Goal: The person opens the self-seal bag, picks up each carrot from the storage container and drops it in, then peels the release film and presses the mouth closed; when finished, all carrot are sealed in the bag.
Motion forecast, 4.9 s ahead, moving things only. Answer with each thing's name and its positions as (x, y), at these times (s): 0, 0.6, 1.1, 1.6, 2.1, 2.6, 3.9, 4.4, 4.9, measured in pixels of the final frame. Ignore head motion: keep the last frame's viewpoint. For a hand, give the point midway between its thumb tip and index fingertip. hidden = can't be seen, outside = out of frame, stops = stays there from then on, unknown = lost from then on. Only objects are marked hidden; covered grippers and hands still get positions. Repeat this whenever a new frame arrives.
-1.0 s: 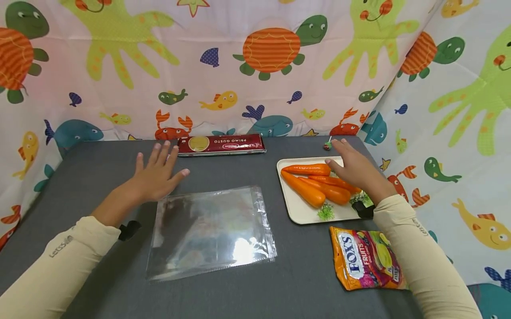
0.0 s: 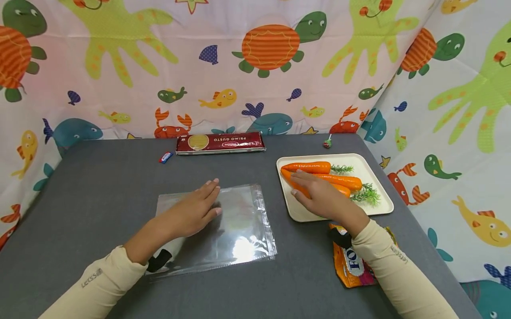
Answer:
left hand: (224, 200) (239, 222) (245, 222) (242, 222) (243, 222) (237, 222) (232, 218) stops
right hand: (292, 186) (266, 221) (263, 229) (265, 229) (265, 229) (268, 228) (283, 202) (307, 189) (319, 190)

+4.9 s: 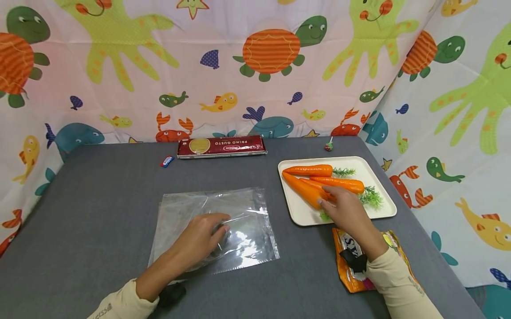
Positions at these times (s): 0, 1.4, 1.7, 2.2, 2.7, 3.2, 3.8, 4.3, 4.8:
thick orange carrot with green leaves: (306, 191) (303, 189) (299, 189) (296, 194) (298, 205) (282, 217) (264, 221) (254, 221) (248, 230)
right hand: (320, 193) (318, 193) (314, 194) (313, 195) (316, 204) (300, 213) (282, 217) (272, 216) (264, 222)

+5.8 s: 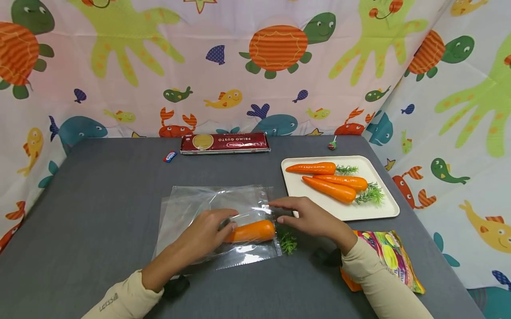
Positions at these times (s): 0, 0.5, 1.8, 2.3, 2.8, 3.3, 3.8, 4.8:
orange carrot with green leaves: (332, 190) (332, 190) (332, 190) (333, 189) (332, 189) (329, 190) (325, 193) (312, 197)
right hand: (275, 212) (307, 198) (350, 184) (356, 189) (349, 193) (344, 195) (342, 195) (329, 196)

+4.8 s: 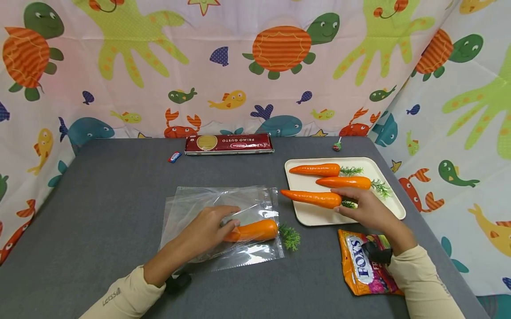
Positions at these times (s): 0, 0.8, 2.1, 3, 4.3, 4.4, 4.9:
orange carrot with green leaves: (315, 198) (299, 204) (264, 209) (251, 207) (253, 211) stops
right hand: (332, 198) (318, 203) (281, 206) (271, 204) (286, 231) (285, 237) (282, 246)

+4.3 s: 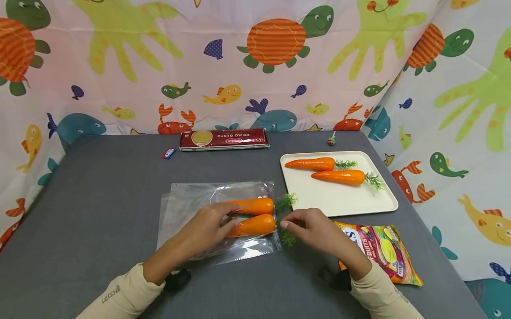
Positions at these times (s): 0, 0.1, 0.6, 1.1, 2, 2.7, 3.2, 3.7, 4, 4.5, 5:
clear self-seal plastic bag: (220, 221) (221, 221) (220, 221) (221, 222) (222, 220) (227, 216) (231, 206) (233, 199) (235, 194) (233, 187) (237, 182)
thick orange carrot with green leaves: (251, 227) (251, 227) (251, 227) (251, 227) (251, 227) (255, 220) (263, 208) (274, 193) (279, 184) (276, 182) (283, 179)
orange carrot with green leaves: (249, 206) (249, 206) (249, 206) (249, 206) (249, 206) (243, 198) (234, 201) (240, 193) (242, 193) (236, 209) (241, 205)
left hand: (243, 215) (243, 215) (246, 217) (253, 179) (266, 186) (255, 168) (239, 156) (229, 150) (221, 151) (208, 152) (212, 152)
right hand: (283, 225) (282, 230) (279, 240) (276, 238) (273, 245) (286, 223) (296, 200) (303, 187) (306, 173) (311, 156) (311, 146)

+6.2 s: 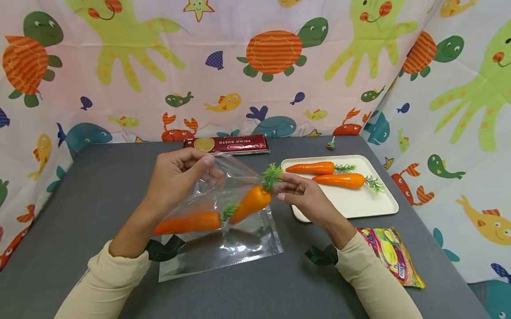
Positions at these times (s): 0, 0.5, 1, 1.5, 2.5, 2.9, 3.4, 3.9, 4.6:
clear self-seal plastic bag: (220, 202) (221, 202) (236, 187) (235, 202) (236, 196) (237, 200) (236, 196) (237, 195) (224, 195)
thick orange carrot with green leaves: (252, 203) (256, 198) (273, 179) (274, 196) (276, 193) (276, 200) (278, 191) (279, 190) (252, 206)
orange carrot with green leaves: (192, 223) (200, 227) (240, 206) (242, 231) (241, 223) (240, 228) (238, 218) (239, 217) (209, 207)
left hand: (218, 162) (210, 161) (201, 157) (206, 164) (210, 165) (212, 169) (213, 163) (213, 159) (207, 159)
right hand: (279, 186) (275, 184) (294, 164) (292, 167) (294, 164) (291, 172) (299, 159) (303, 157) (281, 197)

